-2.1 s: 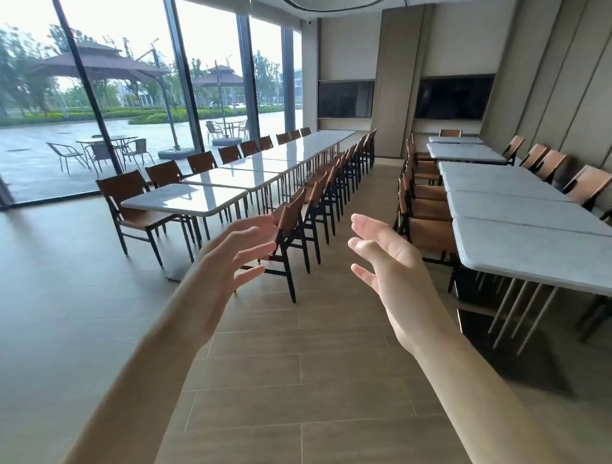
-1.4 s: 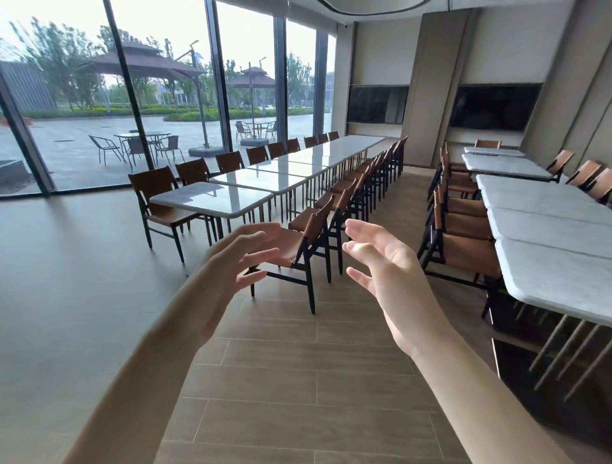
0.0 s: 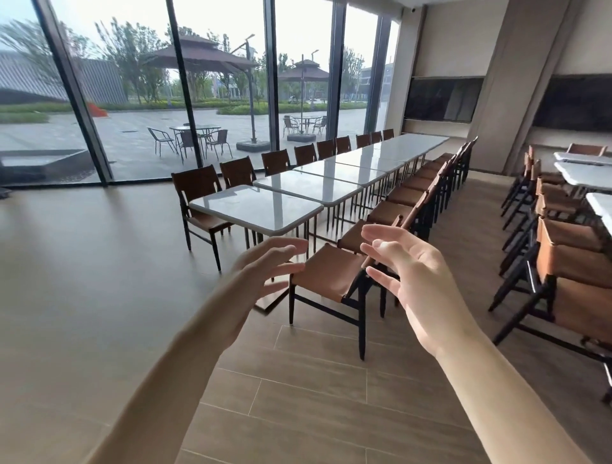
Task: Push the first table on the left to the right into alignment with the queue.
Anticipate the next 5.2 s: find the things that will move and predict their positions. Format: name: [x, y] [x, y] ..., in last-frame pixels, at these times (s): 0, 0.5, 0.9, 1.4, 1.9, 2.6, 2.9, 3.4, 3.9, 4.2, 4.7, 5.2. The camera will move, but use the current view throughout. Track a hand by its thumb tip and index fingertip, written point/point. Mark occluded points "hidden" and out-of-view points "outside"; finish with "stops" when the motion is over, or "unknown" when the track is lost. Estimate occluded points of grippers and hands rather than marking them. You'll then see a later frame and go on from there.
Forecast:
left hand: [294, 251]/[310, 244] [344, 206]/[352, 206] [310, 195]/[318, 197] [253, 163]/[261, 167] [249, 165]/[255, 168] [246, 149]/[250, 151] [244, 148]/[248, 150] [241, 152]/[244, 153] [203, 153]/[207, 153] [190, 156]/[193, 156] [183, 149]/[186, 148] [199, 145]/[201, 144]
right hand: [376, 243]/[361, 230] [389, 204]/[380, 196] [346, 194]/[338, 188] [281, 168]/[275, 164] [274, 162]/[269, 159] [261, 148]/[257, 147] [260, 148]/[256, 147] [254, 151]/[251, 151] [222, 145]/[218, 145] [203, 148]/[200, 148] [196, 140]/[193, 140] [208, 139]/[206, 136]

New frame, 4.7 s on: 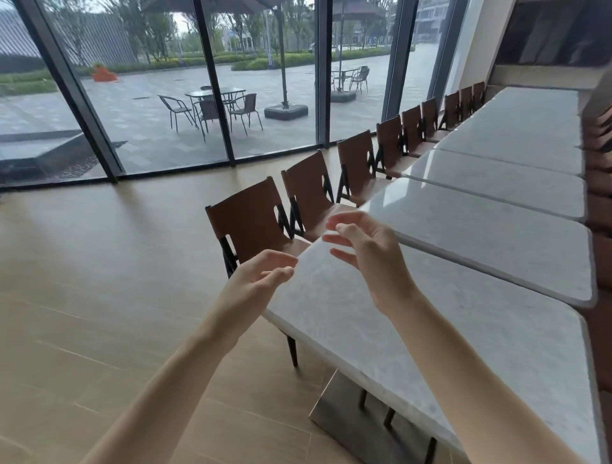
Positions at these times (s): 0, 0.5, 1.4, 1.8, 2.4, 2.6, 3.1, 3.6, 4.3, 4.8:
grey marble-top pedestal table: [421, 323] [421, 323] [421, 323] [421, 323] [396, 314] [395, 314] [394, 308] [392, 305] stops
left hand: [292, 267]/[304, 261] [311, 203]/[320, 200] [295, 288]/[303, 276] [295, 302]/[303, 289] [289, 326]/[304, 295] [283, 335]/[304, 296] [284, 329]/[304, 292] [284, 322]/[303, 287] [284, 316]/[303, 282] [284, 314]/[305, 284]
right hand: [341, 224]/[328, 223] [337, 179]/[330, 170] [312, 292]/[329, 282] [316, 310]/[326, 303] [288, 321]/[309, 299] [283, 330]/[309, 298] [285, 327]/[308, 293] [284, 319]/[307, 287] [284, 314]/[308, 283] [295, 296]/[308, 285]

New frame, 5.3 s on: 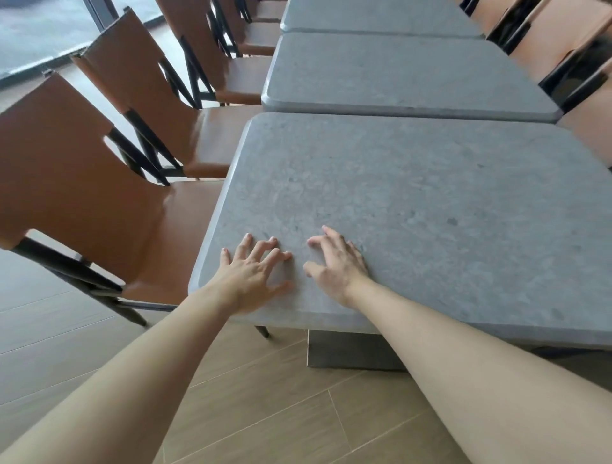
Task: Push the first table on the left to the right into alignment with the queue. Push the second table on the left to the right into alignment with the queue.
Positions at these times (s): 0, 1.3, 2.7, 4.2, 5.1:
grey marble-top pedestal table: [416, 209] [416, 209] [416, 209] [460, 207] [489, 208]

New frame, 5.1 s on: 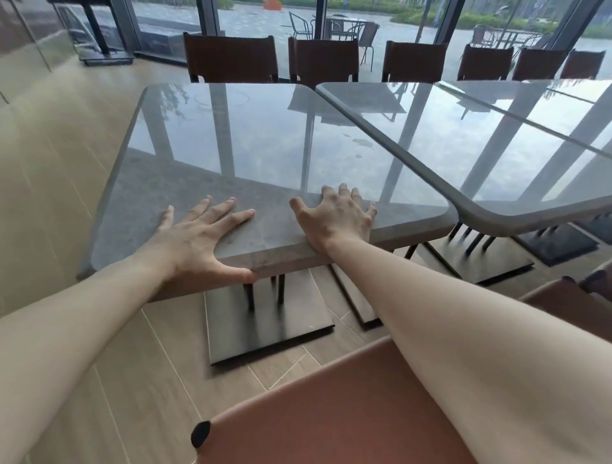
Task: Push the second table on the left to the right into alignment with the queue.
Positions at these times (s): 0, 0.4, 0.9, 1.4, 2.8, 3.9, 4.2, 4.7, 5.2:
grey marble-top pedestal table: [253, 158] [260, 159] [261, 160] [251, 161] [264, 167] [256, 164] stops
left hand: [255, 273]/[254, 207] [257, 272]/[259, 207] [257, 275]/[258, 206] [259, 269]/[262, 207] [262, 252]/[257, 207] outside outside outside outside
right hand: [296, 197]/[324, 194] [302, 195]/[326, 191] [306, 196]/[328, 190] [296, 195]/[324, 190] [311, 197]/[330, 185] outside outside outside outside

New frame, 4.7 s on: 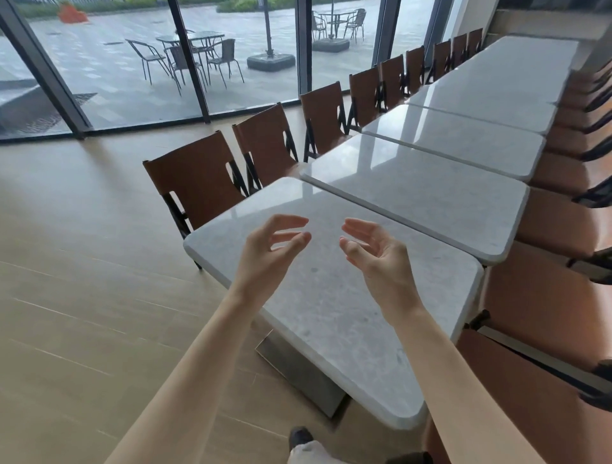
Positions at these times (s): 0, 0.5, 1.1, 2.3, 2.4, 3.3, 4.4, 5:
grey marble-top pedestal table: [335, 276] [335, 276] [335, 276] [335, 276] [335, 276] [321, 269] [318, 261] [316, 258]
left hand: [309, 230]/[307, 220] [310, 177]/[310, 169] [371, 173]/[376, 166] [233, 248]/[237, 248] [231, 250]/[234, 248] [233, 243]/[246, 232] [233, 243]/[245, 227] [235, 243]/[245, 227]
right hand: [343, 239]/[346, 220] [334, 190]/[338, 176] [394, 198]/[400, 186] [264, 285]/[270, 279] [264, 283]/[270, 279] [255, 270]/[279, 265] [259, 265]/[283, 258] [258, 264]/[283, 258]

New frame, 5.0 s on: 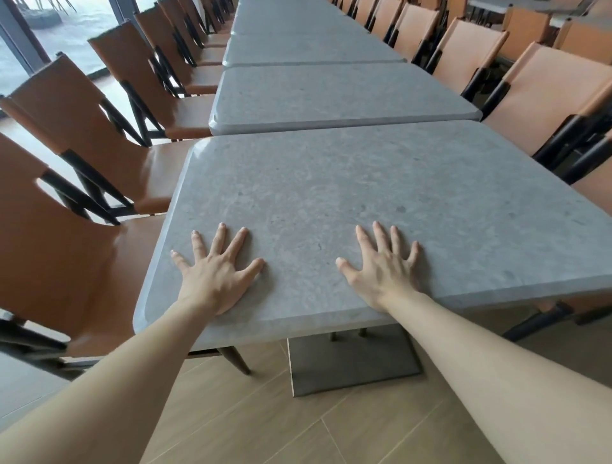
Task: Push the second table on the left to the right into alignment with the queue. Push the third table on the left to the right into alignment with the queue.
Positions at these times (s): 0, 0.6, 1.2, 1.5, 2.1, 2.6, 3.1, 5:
left hand: [260, 257]/[243, 226] [284, 237]/[275, 203] unknown
right hand: [338, 256]/[361, 222] [387, 227]/[397, 208] unknown

